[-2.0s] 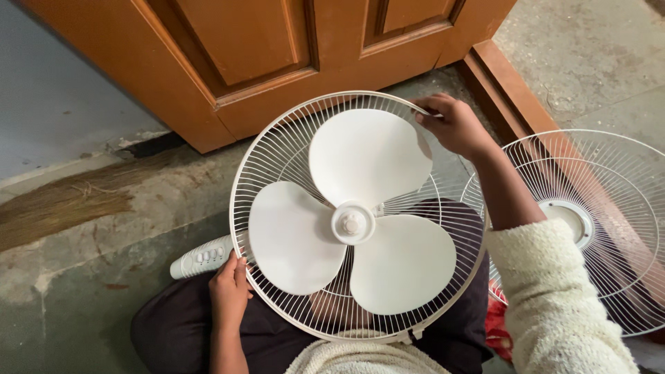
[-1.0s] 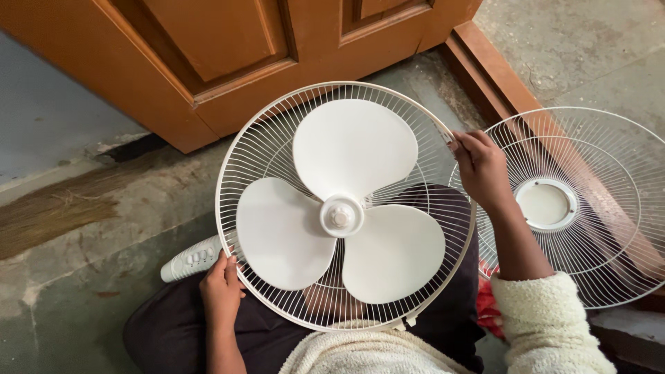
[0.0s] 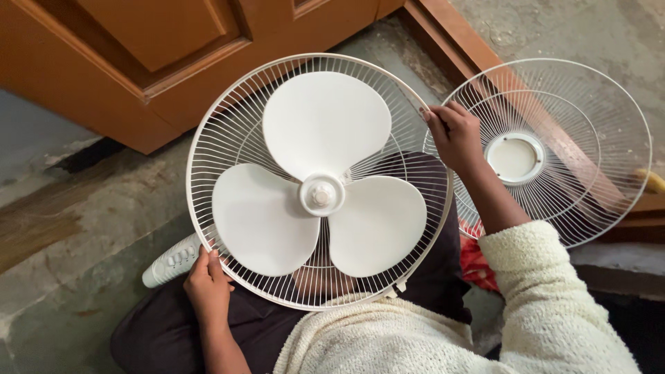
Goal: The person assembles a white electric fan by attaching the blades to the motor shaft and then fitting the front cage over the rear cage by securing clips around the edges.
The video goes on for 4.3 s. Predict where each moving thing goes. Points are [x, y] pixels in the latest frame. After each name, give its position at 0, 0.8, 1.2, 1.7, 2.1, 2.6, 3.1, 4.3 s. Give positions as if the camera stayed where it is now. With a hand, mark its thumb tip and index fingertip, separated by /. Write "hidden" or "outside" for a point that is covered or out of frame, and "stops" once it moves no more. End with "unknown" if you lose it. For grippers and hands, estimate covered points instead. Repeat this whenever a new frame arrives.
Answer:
white electric fan with blades and rear cage: [321, 195] [314, 199] [308, 168] [310, 162] [311, 162] [309, 160] [311, 163] [309, 166]
left hand: [215, 252]/[211, 240] [208, 257]/[213, 248] [198, 235]/[206, 227] [194, 224]/[201, 217] [194, 223]/[203, 217] [194, 224]/[202, 217] [194, 228]/[203, 219] [194, 236]/[204, 227]
right hand: [427, 115]/[426, 110] [446, 183]/[425, 172] [439, 144]/[416, 143] [442, 148]/[419, 146] [439, 148]/[419, 147] [434, 143]/[420, 142] [432, 147]/[435, 152] [428, 142]/[434, 150]

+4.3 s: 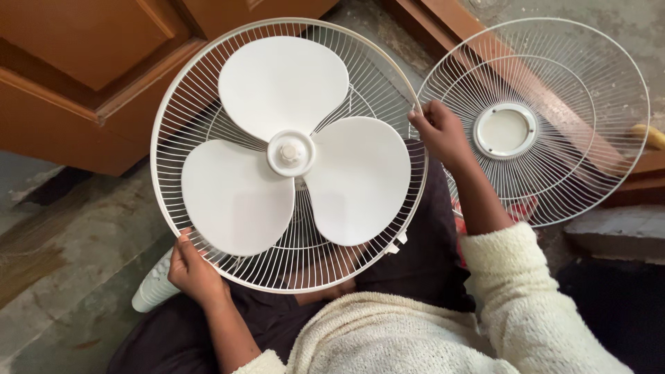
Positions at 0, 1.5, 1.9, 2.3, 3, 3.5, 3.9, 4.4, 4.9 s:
white electric fan with blades and rear cage: [291, 153] [304, 161] [304, 163] [305, 166] [285, 176] [297, 178] [301, 178] [300, 183] [301, 186]
left hand: [181, 238]/[190, 228] [295, 292]/[279, 266] [278, 289]/[275, 291] [282, 294]/[273, 296] [272, 297]/[267, 296] [281, 301]/[275, 304] [283, 302]/[276, 306] [212, 270]/[217, 272] [202, 264]/[205, 274]
right hand: [411, 113]/[418, 121] [424, 191]/[406, 191] [424, 186]/[409, 187] [429, 187]/[409, 184] [329, 298]/[305, 274] [301, 316]/[287, 294] stops

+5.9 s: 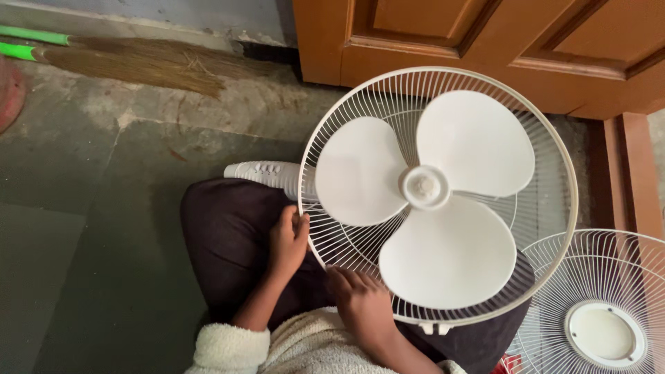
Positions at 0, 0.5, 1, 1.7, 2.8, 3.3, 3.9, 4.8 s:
white electric fan with blades and rear cage: [425, 187] [438, 185] [439, 181] [434, 171] [429, 174] [441, 176] [441, 169] [464, 176]
left hand: [308, 218]/[305, 214] [331, 243]/[321, 220] [329, 242]/[318, 217] [328, 266]/[302, 218] [340, 275]/[346, 248] [345, 274]/[344, 244] [346, 267]/[342, 240] [436, 320]/[442, 312]
right hand: [329, 289]/[333, 270] [375, 312]/[366, 291] [425, 335]/[416, 311] [575, 239]/[601, 233] [570, 238]/[576, 236] [579, 240]/[586, 240] [570, 272]/[588, 262] [478, 313]/[487, 307]

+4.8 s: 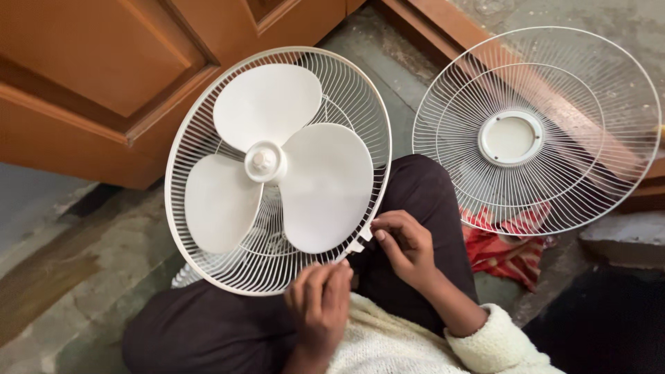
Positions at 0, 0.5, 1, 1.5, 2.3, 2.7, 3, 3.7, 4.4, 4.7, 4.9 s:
left hand: [348, 271]/[341, 264] [345, 251]/[347, 227] [350, 245]/[364, 214] [355, 260]/[379, 221] [347, 243]/[374, 215] [350, 240]/[375, 213] [353, 240]/[376, 214] [350, 251]/[347, 211] [164, 189]/[161, 187] [175, 181]/[178, 184] [178, 179]/[178, 186]
right hand: [378, 233]/[376, 225] [352, 247]/[380, 205] [353, 241]/[374, 216] [349, 251]/[378, 228] [349, 249]/[371, 226] [360, 243]/[375, 224] [362, 240]/[377, 222] [387, 224]/[397, 191] [363, 103]/[376, 94] [363, 100]/[373, 98] [371, 107]/[383, 106]

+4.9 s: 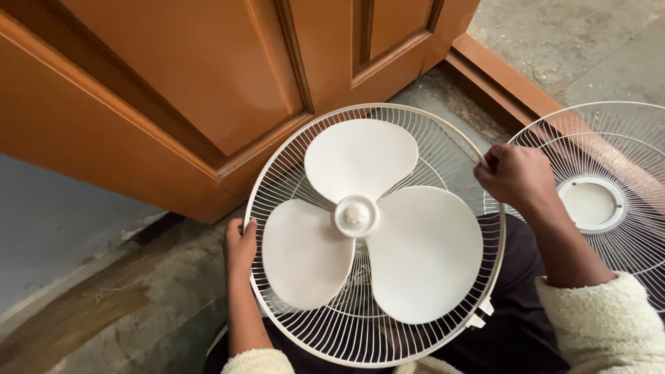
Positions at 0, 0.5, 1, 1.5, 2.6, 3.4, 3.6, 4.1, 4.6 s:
white electric fan with blades and rear cage: [355, 216] [367, 237] [369, 243] [374, 247] [381, 242] [375, 226] [371, 226] [367, 229] [336, 229]
left hand: [254, 220]/[252, 226] [254, 223]/[250, 226] [251, 224]/[247, 224] [254, 221]/[255, 222] [245, 219]/[254, 223] [235, 222]/[253, 223] [233, 224]/[250, 211] [244, 227]/[250, 216] [240, 241]/[235, 235]
right hand: [479, 172]/[491, 171] [489, 197]/[506, 203] [495, 194]/[504, 194] [451, 154]/[461, 148] [314, 133]/[313, 129] [261, 260]/[254, 251] [260, 318]/[243, 288] outside [474, 360]/[465, 348]

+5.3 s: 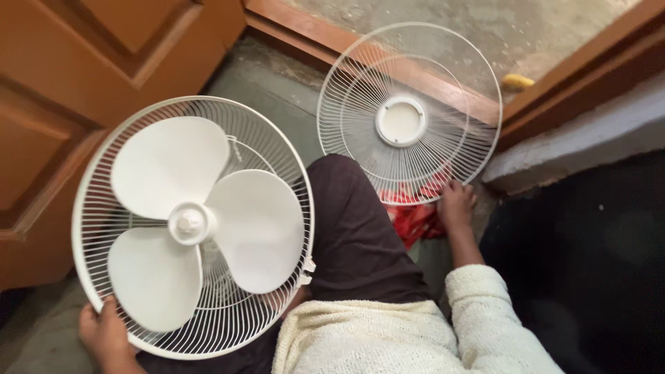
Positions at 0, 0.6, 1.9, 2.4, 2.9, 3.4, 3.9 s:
white electric fan with blades and rear cage: [190, 223] [207, 227] [175, 233] [182, 233] [213, 227] [214, 222] [207, 225]
white wire front fan cage: [401, 122] [350, 126] [339, 23] [289, 154] [215, 228] [208, 228] [193, 231]
left hand: [109, 296]/[103, 294] [123, 310]/[119, 312] unknown
right hand: [440, 191]/[440, 183] [408, 184]/[407, 178] [228, 101]/[225, 100] [236, 85]/[229, 89] [253, 121]/[253, 118] [241, 146]/[244, 126] [221, 151]/[231, 119]

